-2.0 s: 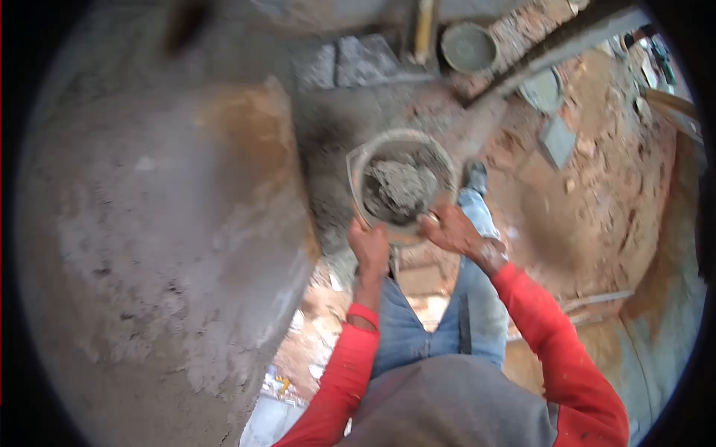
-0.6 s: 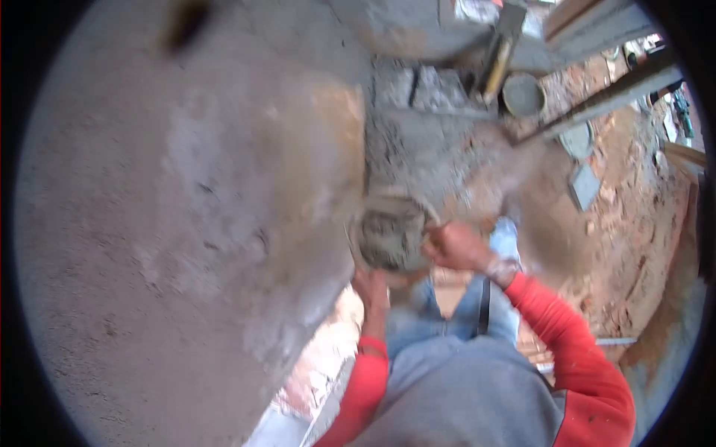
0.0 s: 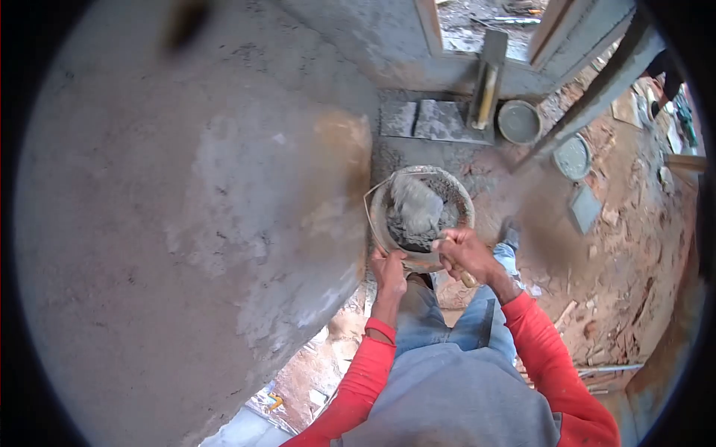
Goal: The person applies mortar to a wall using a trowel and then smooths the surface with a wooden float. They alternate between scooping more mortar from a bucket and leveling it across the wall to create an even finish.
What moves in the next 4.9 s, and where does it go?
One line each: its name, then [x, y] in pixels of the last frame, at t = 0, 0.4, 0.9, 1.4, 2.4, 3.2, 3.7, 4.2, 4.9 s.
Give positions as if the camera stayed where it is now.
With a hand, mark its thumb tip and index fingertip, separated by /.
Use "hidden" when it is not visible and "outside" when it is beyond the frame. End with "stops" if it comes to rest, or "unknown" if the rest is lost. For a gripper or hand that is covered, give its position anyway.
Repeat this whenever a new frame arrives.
mortar-caked orange bucket: [421, 217] [376, 252] [356, 256] [418, 232] [348, 256] [436, 216] [384, 250] [351, 257] [446, 233]
wooden-handled pointed trowel: [432, 230] [442, 61] [355, 218] [434, 250] [347, 207] [468, 236] [477, 58] [360, 236] [456, 248]
left hand: [402, 250]/[394, 236] [359, 286]/[353, 273] [345, 285]/[339, 271] [395, 260]/[392, 255] [333, 276]/[323, 263] [411, 250]/[407, 235] [364, 283]/[358, 268] [336, 284]/[328, 268] [421, 267]/[415, 256]
right hand: [435, 240]/[437, 250] [405, 85]/[405, 90] [361, 241]/[372, 236] [443, 267]/[441, 270] [354, 222]/[360, 215] [473, 255]/[479, 265] [457, 78]/[454, 90] [370, 252]/[380, 248] [465, 268]/[471, 266]

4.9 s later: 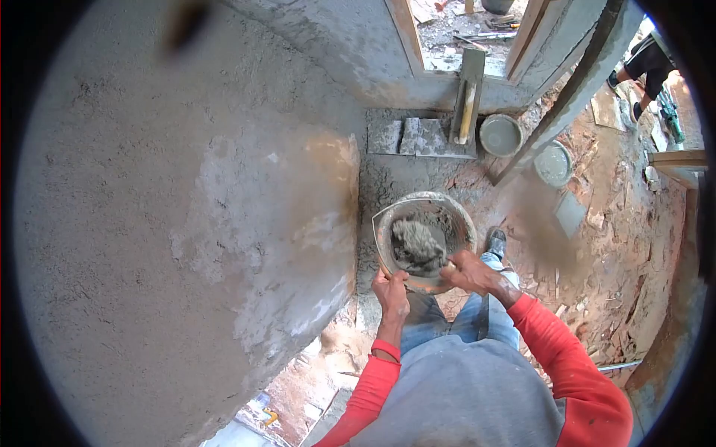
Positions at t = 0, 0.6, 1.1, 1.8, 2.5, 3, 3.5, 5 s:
mortar-caked orange bucket: [426, 241] [370, 262] [358, 266] [359, 260] [352, 267] [356, 264] [340, 269] [389, 218]
wooden-handled pointed trowel: [434, 254] [445, 112] [349, 160] [310, 131] [291, 126] [311, 109] [248, 117] [403, 207]
left hand: [403, 273]/[398, 263] [354, 290]/[347, 278] [345, 287]/[341, 279] [352, 277]/[349, 269] [343, 291]/[339, 282] [344, 287]/[340, 277] [341, 290]/[334, 279] [369, 241]/[363, 217]
right hand: [443, 271]/[450, 270] [427, 125]/[427, 132] [342, 175]/[344, 176] [304, 144]/[304, 149] [299, 140]/[308, 137] [299, 118]/[299, 124] [248, 123]/[246, 133] [420, 228]/[420, 223]

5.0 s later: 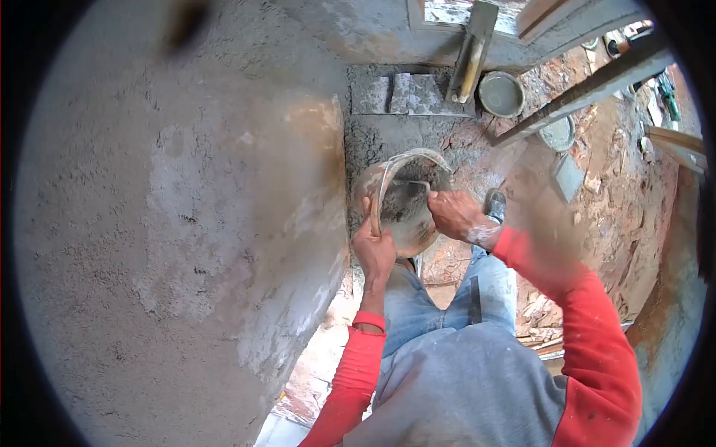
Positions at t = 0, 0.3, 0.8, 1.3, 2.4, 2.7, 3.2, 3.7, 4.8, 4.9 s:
mortar-caked orange bucket: [403, 202] [445, 197] [435, 188] [415, 187] [364, 218] [378, 197] [414, 173] [415, 174] [379, 222] [380, 219]
wooden-handled pointed trowel: [416, 187] [446, 218] [450, 201] [418, 215] [342, 112] [404, 199] [420, 186] [429, 180] [350, 73] [345, 76]
left hand: [381, 232]/[371, 203] [419, 229]/[416, 209] [420, 216]/[414, 204] [398, 210]/[396, 202] [363, 238]/[355, 230] [366, 217]/[361, 207] [393, 198]/[391, 187] [403, 198]/[395, 187] [369, 246]/[363, 239] [369, 242]/[363, 235]
right hand: [439, 211]/[438, 205] [460, 232]/[460, 228] [462, 218]/[461, 218] [434, 220]/[436, 221] [334, 131]/[339, 132] [410, 207]/[413, 203] [428, 196]/[430, 195] [438, 189]/[438, 193] [346, 79]/[347, 84] [342, 79]/[343, 83]

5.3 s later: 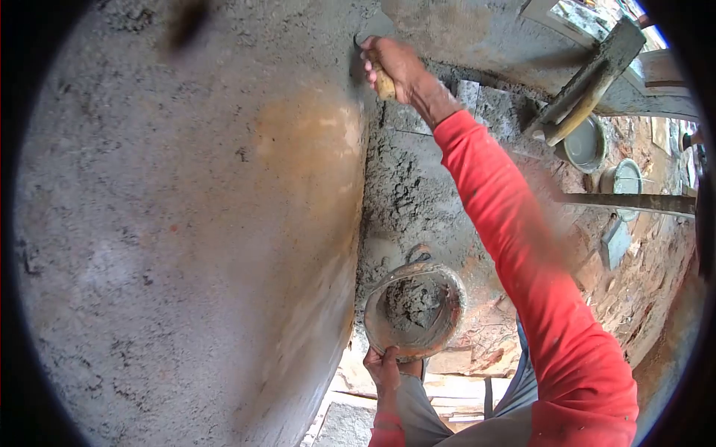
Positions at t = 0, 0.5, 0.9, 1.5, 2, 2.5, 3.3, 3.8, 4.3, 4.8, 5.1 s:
mortar-caked orange bucket: [415, 310] [423, 315] [418, 319] [413, 321] [467, 343] [608, 358] [453, 356] [383, 395] outside [614, 423] [556, 396]
wooden-handled pointed trowel: [370, 39] [377, 49] [352, 107] [352, 37] [494, 321] [618, 333] [661, 224] outside [621, 410] hidden hidden
left hand: [395, 348]/[390, 336] [400, 349]/[395, 336] [401, 352]/[398, 341] [394, 352]/[392, 342] [439, 377]/[436, 362] [560, 400]/[588, 364] [423, 399]/[411, 377] [367, 425]/[352, 403] outside outside outside/[498, 431]
right hand: [364, 43]/[364, 54] [366, 61]/[368, 71] [356, 134]/[348, 147] [340, 109]/[360, 109] [499, 352]/[504, 342] [619, 354]/[618, 340] [639, 273]/[625, 266] outside [605, 431]/[616, 419] unknown

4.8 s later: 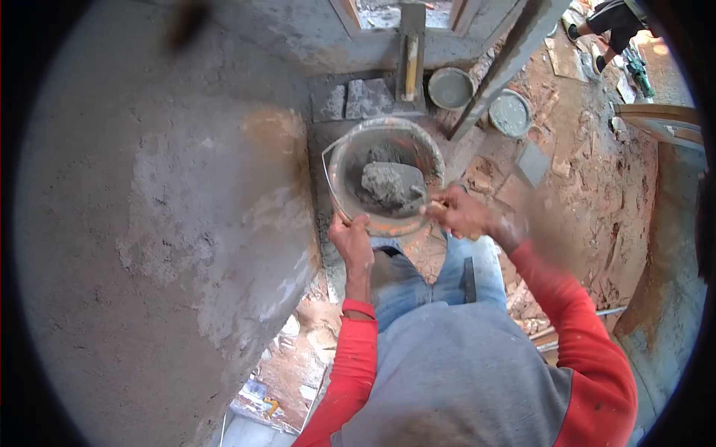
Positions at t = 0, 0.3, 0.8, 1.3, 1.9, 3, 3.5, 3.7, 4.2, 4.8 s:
mortar-caked orange bucket: [386, 175] [354, 179] [293, 234] [303, 240] [296, 240] [304, 245] [305, 247] [312, 237] [339, 211] [351, 186]
wooden-handled pointed trowel: [413, 196] [347, 169] [328, 50] [259, 87] [182, 118] [224, 80] [206, 168] [257, 179] [374, 196] [395, 172]
left hand: [365, 217]/[357, 202] [342, 217]/[332, 203] [285, 263]/[278, 252] [294, 269]/[290, 260] [294, 269]/[286, 259] [297, 273]/[292, 265] [302, 274]/[293, 263] [306, 268]/[293, 255] [326, 252]/[316, 236] [325, 229]/[300, 190]
right hand: [425, 209]/[437, 222] [368, 177]/[361, 191] [306, 56]/[315, 59] [254, 95]/[254, 98] [180, 137]/[182, 140] [217, 103]/[219, 103] [214, 189]/[212, 188] [269, 201]/[265, 202] [394, 251]/[382, 244] [408, 208]/[403, 205]

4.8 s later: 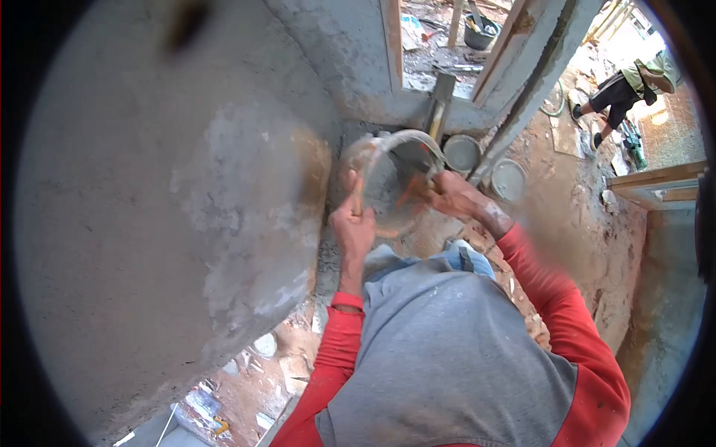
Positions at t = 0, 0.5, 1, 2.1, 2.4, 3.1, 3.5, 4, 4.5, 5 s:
mortar-caked orange bucket: [393, 182] [382, 186] [327, 211] [403, 210] [423, 203] [410, 204] [405, 198] [402, 200] [355, 208] [376, 246]
wooden-handled pointed trowel: [423, 181] [398, 200] [395, 65] [425, 204] [438, 216] [428, 207] [406, 215] [427, 213] [371, 226] [407, 252]
left hand: [365, 211]/[356, 176] [357, 217]/[354, 204] [310, 242]/[303, 227] [375, 228]/[370, 197] [400, 227]/[396, 189] [386, 214]/[384, 184] [375, 222]/[371, 191] [379, 232]/[367, 208] [334, 246]/[325, 232] [376, 273]/[359, 255]
right hand: [428, 206]/[423, 207] [403, 219]/[408, 224] [392, 82]/[383, 84] [433, 229]/[435, 220] [445, 237]/[444, 230] [426, 234]/[431, 225] [413, 241]/[424, 232] [428, 222]/[423, 227] [394, 240]/[394, 246] [422, 270]/[423, 262]

